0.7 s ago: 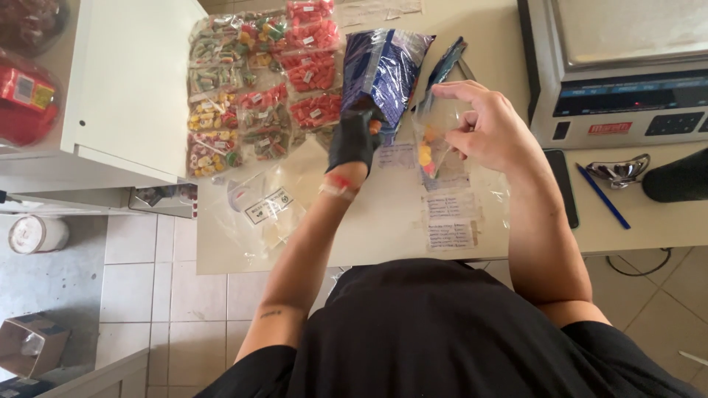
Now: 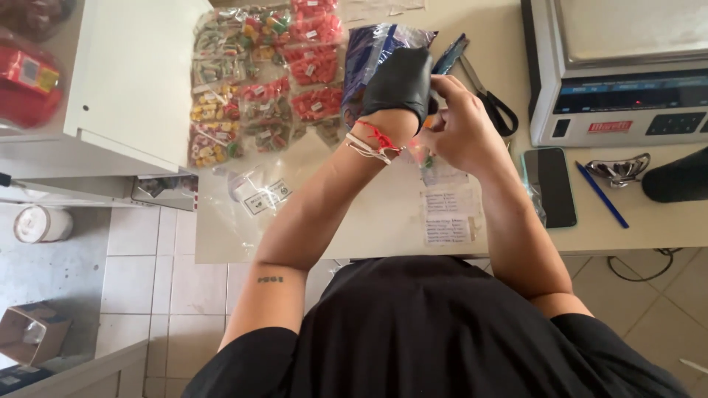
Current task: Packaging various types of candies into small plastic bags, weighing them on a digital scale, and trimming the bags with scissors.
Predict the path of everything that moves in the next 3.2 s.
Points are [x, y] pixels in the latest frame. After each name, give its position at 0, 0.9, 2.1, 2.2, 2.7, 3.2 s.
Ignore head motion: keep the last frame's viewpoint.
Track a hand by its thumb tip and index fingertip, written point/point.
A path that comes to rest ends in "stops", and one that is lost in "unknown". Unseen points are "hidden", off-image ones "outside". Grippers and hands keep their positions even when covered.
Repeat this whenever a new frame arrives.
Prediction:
small clear plastic bag of colorful candies: [426, 149] [442, 146] [428, 189] [426, 191] [426, 182] [433, 185]
left hand: [426, 106]/[429, 100] [411, 88]/[439, 75] [410, 177]/[404, 174] [402, 170]/[400, 166] [407, 167]/[398, 156] [440, 217]/[438, 187]
right hand: [430, 130]/[412, 96] [484, 127]/[488, 129] [454, 179]/[456, 170] [453, 176]/[454, 167] [405, 207]/[412, 172] [428, 223]/[416, 199]

